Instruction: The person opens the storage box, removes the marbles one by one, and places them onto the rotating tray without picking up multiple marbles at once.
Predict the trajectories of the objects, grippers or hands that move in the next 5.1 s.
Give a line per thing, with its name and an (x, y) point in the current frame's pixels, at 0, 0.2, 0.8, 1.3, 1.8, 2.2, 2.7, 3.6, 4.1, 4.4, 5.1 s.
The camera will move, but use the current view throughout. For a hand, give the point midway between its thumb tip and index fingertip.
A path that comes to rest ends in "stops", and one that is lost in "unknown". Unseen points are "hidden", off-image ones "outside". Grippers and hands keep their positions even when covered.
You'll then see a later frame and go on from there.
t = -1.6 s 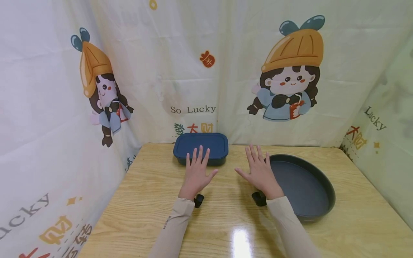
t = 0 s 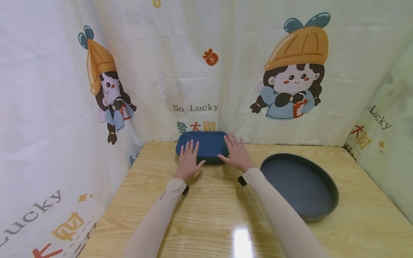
blue storage box: (205, 155) (205, 155) (204, 155) (205, 156) (207, 159) (208, 162) (207, 166) (207, 173) (211, 173) (214, 174) (216, 176)
blue box lid: (203, 143) (203, 143) (203, 144) (204, 146) (206, 150) (207, 154) (206, 158) (206, 164) (210, 165) (214, 167) (216, 169)
right hand: (221, 146) (220, 147) (217, 155) (217, 158) (218, 166) (216, 174) (214, 171) (213, 172) unknown

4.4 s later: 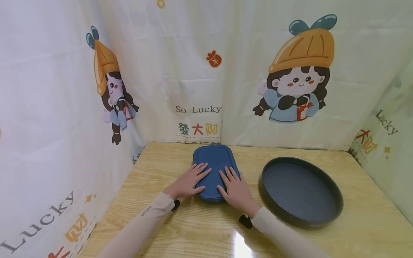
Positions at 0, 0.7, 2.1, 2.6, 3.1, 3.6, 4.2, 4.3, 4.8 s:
left hand: (209, 180) (213, 183) (219, 189) (219, 191) (220, 193) (220, 193) (221, 190) (221, 189) (221, 186)
right hand: (218, 181) (223, 185) (234, 188) (232, 186) stops

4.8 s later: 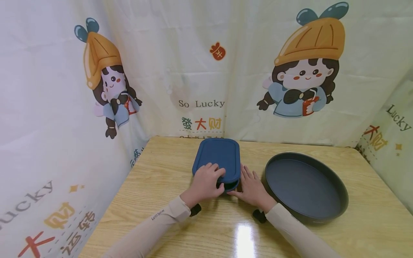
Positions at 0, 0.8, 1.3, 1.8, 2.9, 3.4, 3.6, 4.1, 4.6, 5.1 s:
blue box lid: (217, 159) (216, 147) (203, 144) (190, 150) (166, 156) (166, 159) (167, 159) (172, 162) stops
left hand: (223, 182) (213, 165) (200, 153) (181, 144) (142, 163) (144, 173) (147, 174) (153, 185) (151, 182) (175, 161)

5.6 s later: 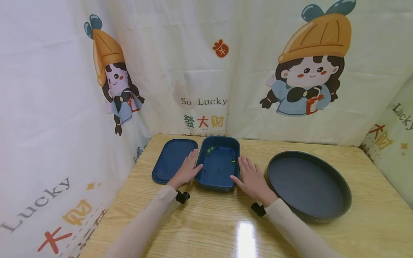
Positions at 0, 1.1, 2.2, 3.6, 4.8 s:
blue storage box: (218, 163) (228, 173) (233, 175) stops
right hand: (235, 170) (246, 181) (246, 174) (220, 165) (216, 172)

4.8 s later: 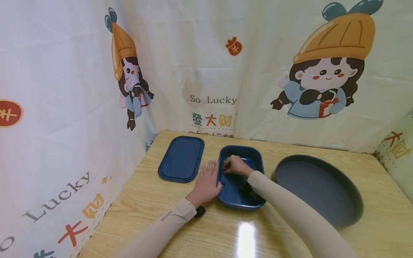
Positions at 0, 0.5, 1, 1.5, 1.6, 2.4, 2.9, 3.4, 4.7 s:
dark glass marble: (224, 169) (226, 164) (243, 160) (273, 165) (277, 166) (301, 169) (305, 172) (305, 174) (306, 177)
right hand: (223, 172) (227, 165) (243, 162) (272, 166) (277, 168) (302, 172) (307, 176) (307, 177) (292, 154)

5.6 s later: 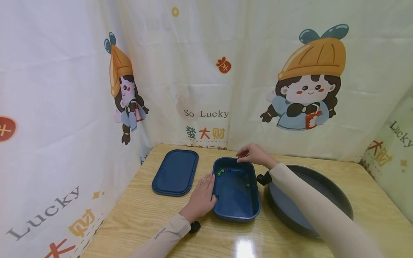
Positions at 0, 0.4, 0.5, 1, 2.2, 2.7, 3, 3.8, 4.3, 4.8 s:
right hand: (238, 160) (228, 164) (226, 166) (220, 174) (220, 179) (219, 178) (219, 177) (217, 182) (217, 183) (220, 176)

